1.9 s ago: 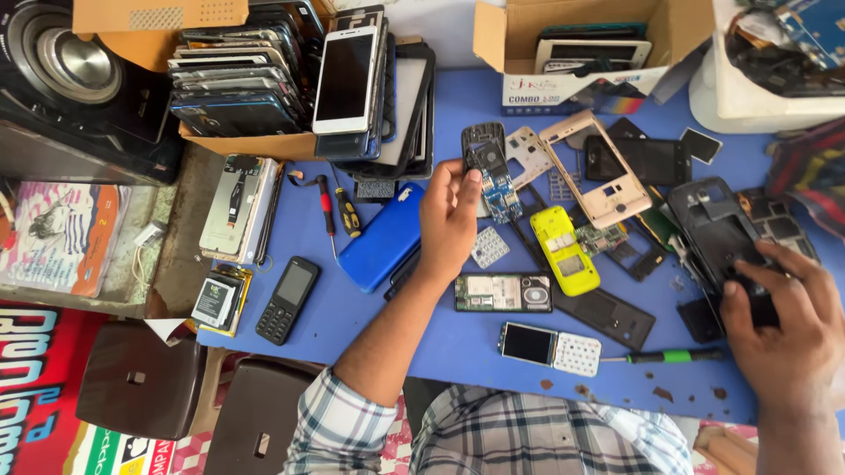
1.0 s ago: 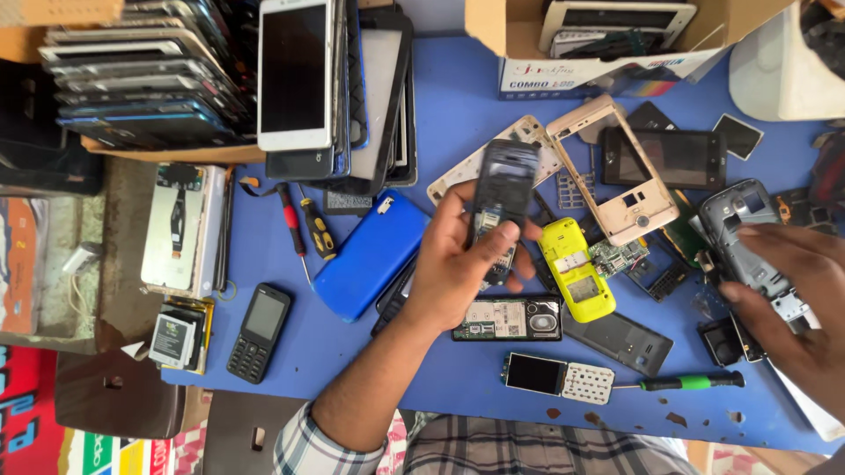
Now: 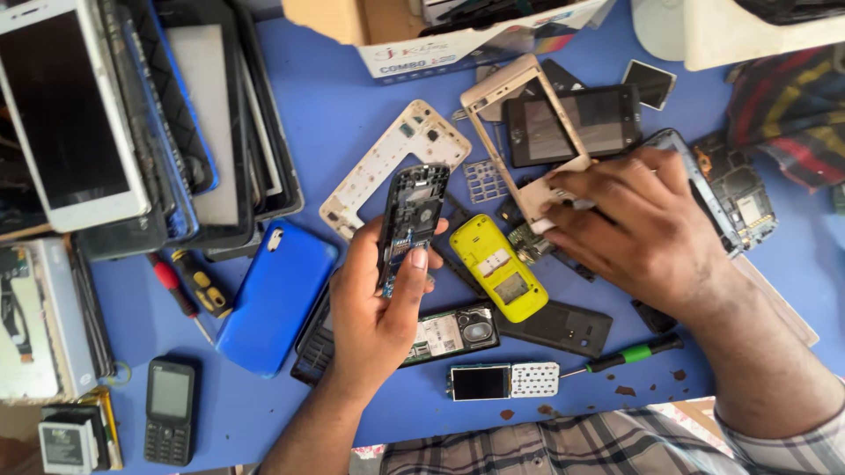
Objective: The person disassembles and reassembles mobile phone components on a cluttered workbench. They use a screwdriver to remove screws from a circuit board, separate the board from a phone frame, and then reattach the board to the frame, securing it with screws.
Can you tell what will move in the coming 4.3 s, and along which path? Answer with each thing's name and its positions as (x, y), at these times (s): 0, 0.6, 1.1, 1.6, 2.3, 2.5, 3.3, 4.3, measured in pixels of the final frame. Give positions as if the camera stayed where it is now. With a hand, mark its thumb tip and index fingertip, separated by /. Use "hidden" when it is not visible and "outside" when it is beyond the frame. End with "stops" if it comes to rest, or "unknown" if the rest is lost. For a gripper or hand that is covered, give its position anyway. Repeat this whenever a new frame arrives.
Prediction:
black keypad phone housing: (411, 224) (447, 235) (478, 255) (476, 275) stops
rose-gold phone frame: (528, 139) (536, 155) (587, 161) (511, 282) (397, 198) (394, 197) (412, 190) (438, 208)
black smartphone with white label inside: (572, 125) (572, 125) (572, 125) (572, 125) (564, 133) (561, 135) (543, 147) (577, 201)
left hand: (420, 249)/(415, 218) (447, 257)/(441, 227) (466, 273)/(466, 245) (463, 315)/(376, 289) (382, 263)/(373, 226) (376, 269)/(378, 226) (395, 270)/(397, 222) (402, 265)/(406, 231)
right hand: (550, 239)/(551, 215) (582, 246)/(560, 210) (730, 163)/(724, 147) (619, 294)/(625, 288) (572, 201)/(606, 108) (571, 203)/(593, 120) (561, 213)/(589, 133) (623, 252)/(641, 277)

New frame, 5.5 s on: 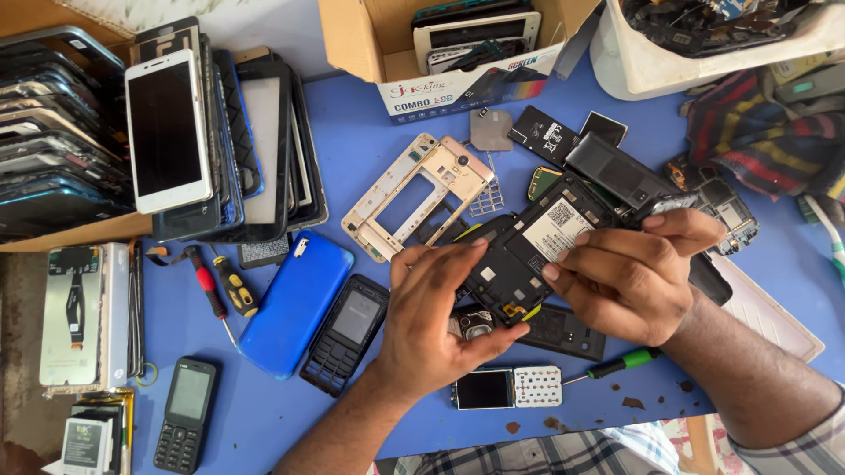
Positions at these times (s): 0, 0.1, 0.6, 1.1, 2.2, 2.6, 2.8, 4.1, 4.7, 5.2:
black smartphone with white label inside: (535, 251) (525, 261) (479, 220) (458, 201) (490, 236) (440, 236) (411, 210) (519, 234) (521, 208) (516, 203)
black hollow phone mid-frame: hidden hidden (618, 218) (631, 208) (717, 183) (728, 169) (729, 160) outside (777, 236) (773, 214)
dark grey phone back cover: (614, 172) (616, 172) (606, 153) (601, 152) (638, 169) stops
left hand: (527, 337)/(481, 245) (516, 331)/(472, 249) (472, 288)/(413, 220) (460, 268)/(398, 201) (446, 301)/(410, 210) (380, 273)/(373, 224) (342, 252)/(349, 217) (508, 291)/(476, 232) (495, 274)/(477, 235) (494, 270)/(475, 231)
right hand: (554, 269)/(552, 284) (548, 273)/(552, 267) (589, 282)/(587, 172) (601, 251)/(606, 164) (840, 164)/(692, 123) outside/(719, 132) outside/(726, 132) outside (743, 269)/(803, 195) (732, 252)/(799, 179)

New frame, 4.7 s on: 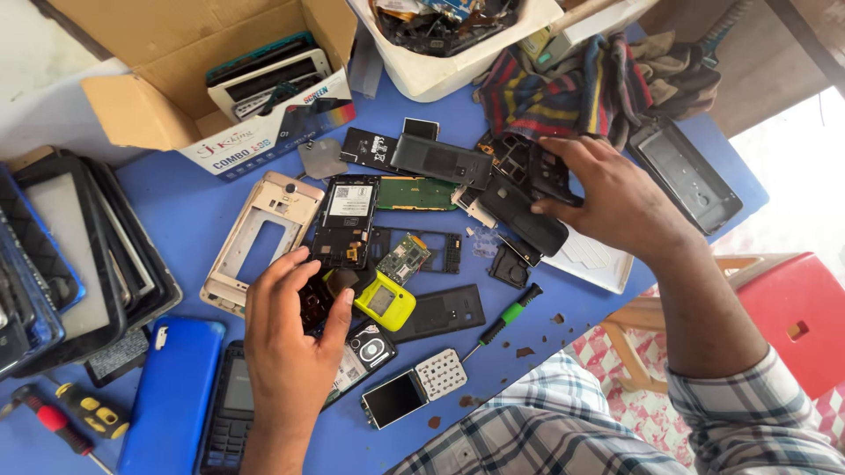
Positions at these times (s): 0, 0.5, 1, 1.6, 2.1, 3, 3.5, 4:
black hollow phone mid-frame: (552, 174) (545, 160) (534, 162) (570, 137) (636, 126) (405, 218) (410, 212) (409, 200)
grey phone chassis with orange flex cable: (512, 158) (508, 159) (505, 160) (521, 159) (571, 169) (322, 276) (269, 283) (266, 278)
left hand: (349, 293)/(314, 265) (347, 291)/(313, 261) (348, 291)/(310, 260) (344, 288)/(308, 256) (341, 286)/(307, 262) (369, 332)/(287, 224) (233, 323)/(259, 226) (221, 306)/(276, 238)
right hand: (542, 207)/(550, 138) (533, 198)/(547, 129) (530, 202)/(531, 133) (566, 168)/(543, 101) (618, 156)/(608, 82) (374, 222)/(326, 145) (453, 117)/(349, 184) (421, 113)/(354, 162)

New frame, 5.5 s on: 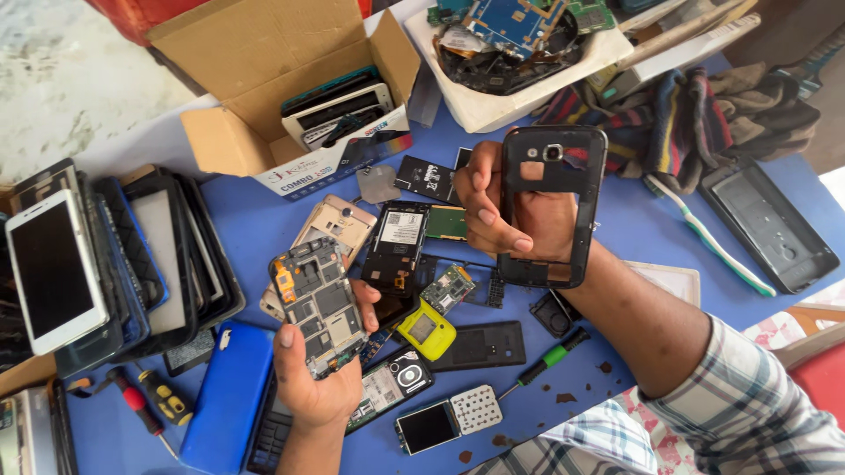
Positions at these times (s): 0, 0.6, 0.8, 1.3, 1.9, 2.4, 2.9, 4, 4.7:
black hollow phone mid-frame: (551, 207) (562, 128) (539, 115) (462, 74) (442, 93) (454, 85) (459, 109) stops
grey phone chassis with orange flex cable: (319, 306) (321, 314) (320, 316) (319, 314) (319, 316) (322, 316) (331, 315) (328, 302) (254, 311)
dark grey phone back cover: (489, 197) (489, 197) (489, 197) (489, 197) (489, 197) (489, 197) (489, 197) hidden (510, 211)
left hand: (283, 326)/(341, 264) (287, 337)/(346, 284) (287, 338)/(343, 281) (282, 339)/(343, 289) (283, 340)/(349, 290) (284, 339)/(344, 286) (300, 334)/(352, 286) (301, 323)/(346, 271) (229, 329)/(247, 278)
right hand: (520, 163)/(487, 186) (569, 100)/(597, 41) (571, 102)/(592, 56) (538, 101)/(546, 99) (518, 108)/(525, 105) (506, 114)/(511, 129) (517, 116)/(515, 120) (444, 206)/(441, 192) (435, 218)/(432, 179)

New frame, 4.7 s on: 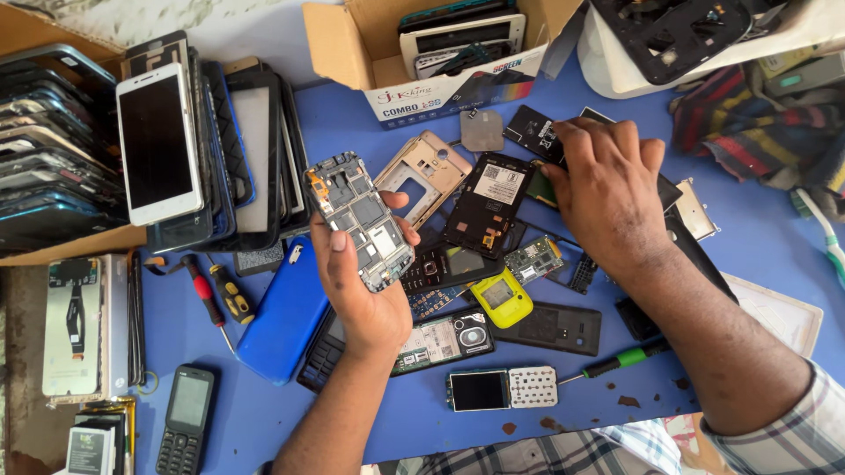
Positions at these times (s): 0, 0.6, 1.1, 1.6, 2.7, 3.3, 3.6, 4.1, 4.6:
grey phone chassis with orange flex cable: (359, 220) (365, 222) (382, 222) (381, 225) (401, 229) (400, 229) (413, 231) (414, 231) (420, 231)
black Samsung battery: (535, 133) (540, 138) (541, 148) (512, 178) (486, 186) stops
small black phone body with green circuit board: (544, 189) (544, 189) (544, 189) (544, 189) (544, 189) (561, 205) (563, 188) (594, 205) (588, 209)
dark grey phone back cover: (647, 182) (660, 184) (660, 184) (634, 140) (612, 126) (629, 147) stops
left hand: (337, 232)/(356, 185) (342, 231)/(363, 182) (361, 231)/(383, 194) (360, 233)/(387, 192) (385, 238)/(403, 211) (382, 239)/(398, 197) (399, 242)/(415, 207) (402, 242)/(417, 208) (399, 235)/(424, 211)
right hand: (548, 170)/(561, 126) (556, 164)/(567, 113) (551, 165)/(546, 141) (539, 179)/(533, 175) (565, 177)/(567, 147) (547, 216)/(565, 188) (560, 169)/(552, 154) (639, 113)/(536, 180) (649, 119)/(526, 179)

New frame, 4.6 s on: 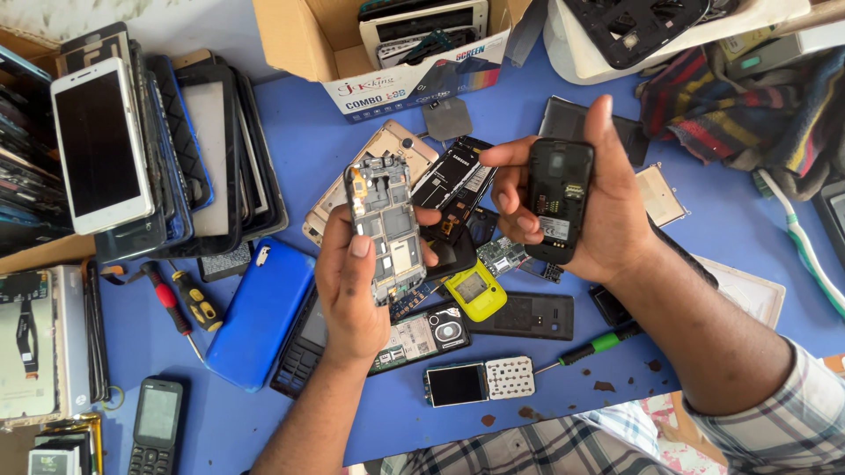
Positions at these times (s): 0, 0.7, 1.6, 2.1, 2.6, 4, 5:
grey phone chassis with orange flex cable: (387, 228) (429, 231) (429, 227) (436, 227) (424, 216) (424, 224) (431, 227)
small black phone body with green circuit board: (557, 201) (526, 226) (545, 217) (559, 200) (554, 188) (564, 170) (554, 184)
left hand: (363, 235)/(391, 207) (412, 232)/(415, 225) (413, 229)/(416, 222) (419, 230)/(422, 220) (397, 223)/(406, 211) (401, 220)/(393, 205) (413, 227)/(406, 207)
right hand: (619, 100)/(496, 168) (525, 169)/(503, 174) (516, 196)/(497, 179) (542, 144)/(524, 126) (563, 116)/(537, 137) (526, 169)/(513, 158) (524, 188)/(510, 183)

